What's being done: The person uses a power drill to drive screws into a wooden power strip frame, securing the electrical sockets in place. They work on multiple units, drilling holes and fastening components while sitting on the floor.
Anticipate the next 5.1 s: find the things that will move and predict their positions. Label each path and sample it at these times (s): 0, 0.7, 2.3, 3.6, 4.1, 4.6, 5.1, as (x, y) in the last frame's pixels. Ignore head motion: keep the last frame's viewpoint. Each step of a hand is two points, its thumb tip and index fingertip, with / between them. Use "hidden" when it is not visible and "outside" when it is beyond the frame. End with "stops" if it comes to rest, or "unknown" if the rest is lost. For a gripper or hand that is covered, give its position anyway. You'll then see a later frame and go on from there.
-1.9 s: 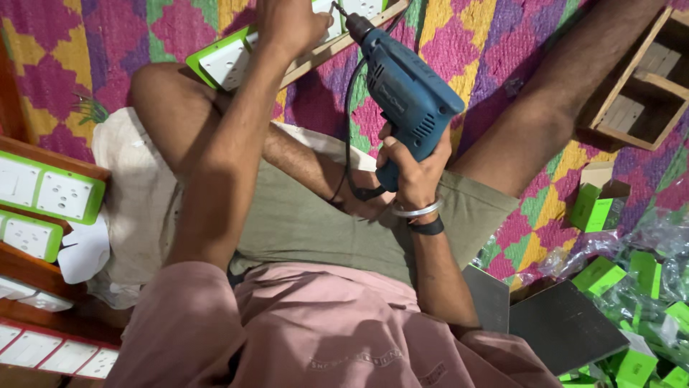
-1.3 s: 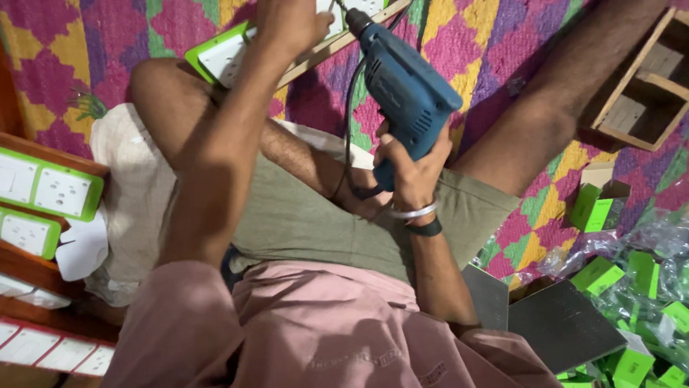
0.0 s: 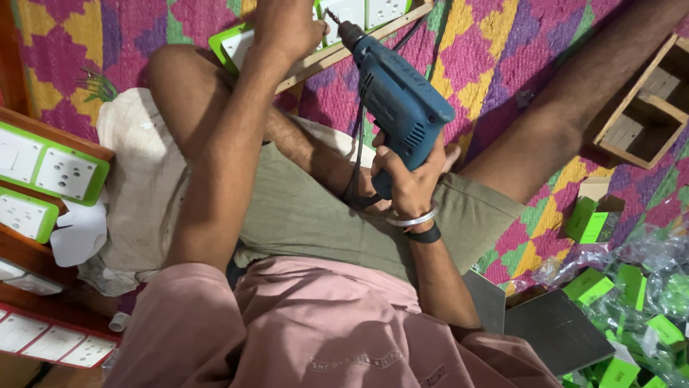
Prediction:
blue power drill: (401, 102) (396, 102) (369, 97) (358, 107) (341, 105) (459, 83) (527, 104)
left hand: (324, 25)/(313, 5) (318, 31)/(311, 1) (296, 42)/(283, 30) (254, 57)/(239, 36) (263, 52)/(246, 20) (283, 21)/(271, 9) (263, 23)/(253, 31)
right hand: (381, 150)/(408, 117) (377, 153)/(409, 116) (347, 157)/(374, 118) (330, 164)/(351, 121) (315, 167)/(340, 111) (411, 140)/(422, 113) (504, 141)/(505, 122)

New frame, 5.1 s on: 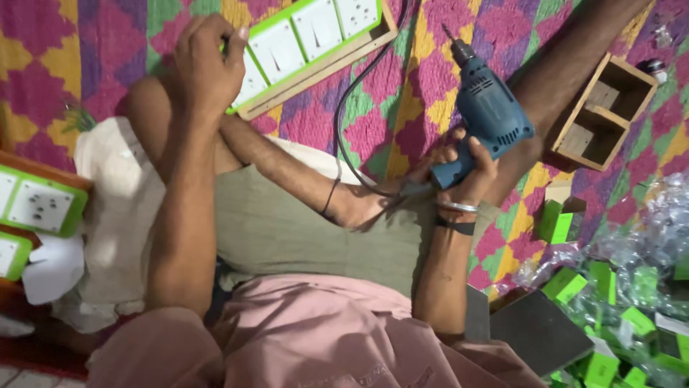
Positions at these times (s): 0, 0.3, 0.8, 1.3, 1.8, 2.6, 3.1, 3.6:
blue power drill: (488, 110) (474, 108) (465, 108) (446, 98) (430, 120) stops
lime green wooden power strip: (299, 48) (304, 45) (296, 52) (301, 67) (286, 57) outside hidden hidden
left hand: (238, 34)/(227, 42) (250, 40)/(240, 33) (261, 44)/(237, 38) (321, 105)/(266, 33) (251, 105)/(243, 1) (68, 103)/(41, 78) (76, 82)/(53, 60) (65, 91)/(36, 64)
right hand: (474, 141)/(472, 124) (466, 139)/(459, 125) (459, 145)/(450, 135) (445, 118)/(428, 101) (410, 93)/(407, 50) outside unknown

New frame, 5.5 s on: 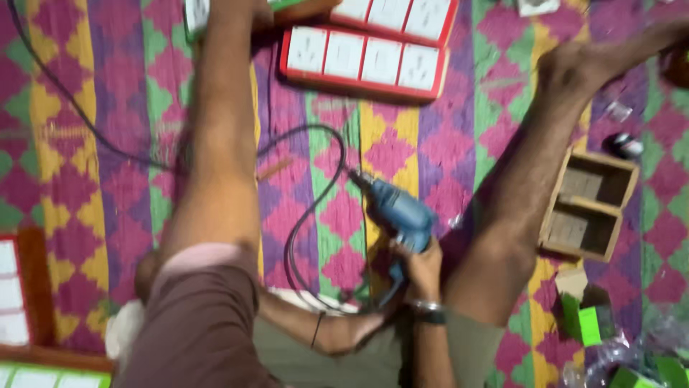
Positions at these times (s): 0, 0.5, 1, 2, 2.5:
blue power drill: (401, 216) (395, 171) (467, 162) (473, 166) (415, 168)
green wooden power strip: hidden hidden (233, 157) (283, 177) (286, 167)
right hand: (394, 242)/(410, 224) (406, 185)/(389, 182) (444, 197)/(437, 177) (439, 225)/(446, 201) (414, 198)/(398, 190)

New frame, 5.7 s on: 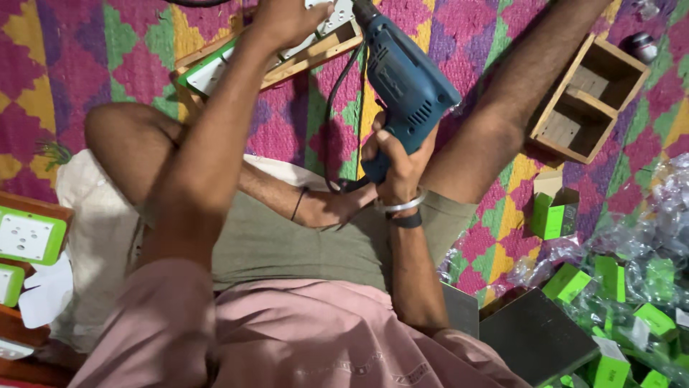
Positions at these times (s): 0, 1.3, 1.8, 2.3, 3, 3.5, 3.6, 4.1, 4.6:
blue power drill: (407, 84) (374, 96) (364, 98) (356, 108) (347, 110) (337, 114) (336, 110) (309, 120) (296, 122)
green wooden power strip: hidden (284, 40) (276, 50) (279, 48) (282, 51) (284, 47) (282, 45) (277, 53) (274, 54)
right hand: (381, 136)/(409, 103) (351, 149)/(382, 115) (346, 150)/(370, 117) (340, 163)/(367, 128) (334, 162)/(354, 130) (330, 167)/(352, 126) (330, 163)/(351, 124) (313, 177)/(330, 128) (303, 176)/(319, 125)

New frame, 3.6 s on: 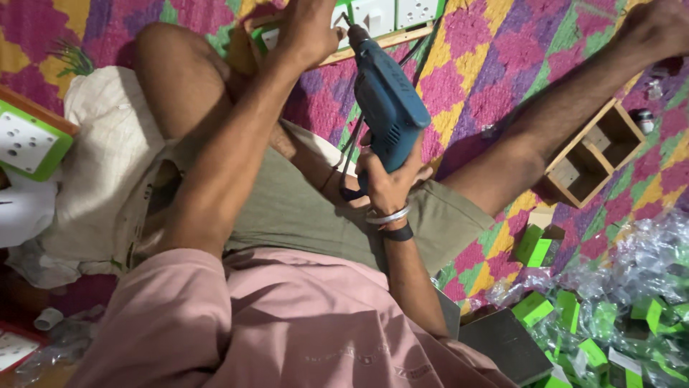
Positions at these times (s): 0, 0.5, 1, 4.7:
blue power drill: (389, 102) (362, 104) (349, 103) (476, 126)
green wooden power strip: (344, 26) (341, 33) (334, 33) (316, 52)
left hand: (344, 33)/outside (310, 41)/(308, 10) (307, 43)/(303, 8) (229, 12)/outside
right hand: (368, 152)/(398, 119) (350, 161)/(379, 118) (340, 158)/(371, 112) (461, 147)/(454, 133)

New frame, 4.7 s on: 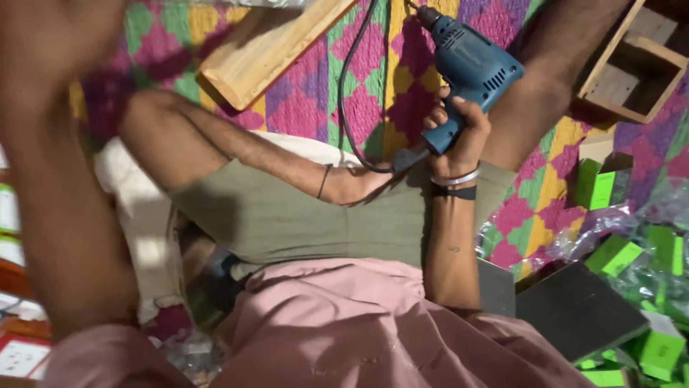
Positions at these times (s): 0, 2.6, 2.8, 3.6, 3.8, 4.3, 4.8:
blue power drill: (472, 70) (459, 58) (436, 61) (438, 63) (432, 62) (433, 53) (423, 106)
green wooden power strip: (274, 48) (292, 34) (289, 35) (289, 29) (291, 30) outside (305, 45)
left hand: (176, 41)/(152, 12) outside outside outside (328, 0)/outside outside (301, 38)/outside
right hand: (459, 100)/(448, 86) (446, 107)/(439, 80) (431, 113)/(422, 86) (428, 119)/(422, 90) (423, 118)/(417, 87) (420, 124)/(415, 106) (416, 148)/(414, 133)

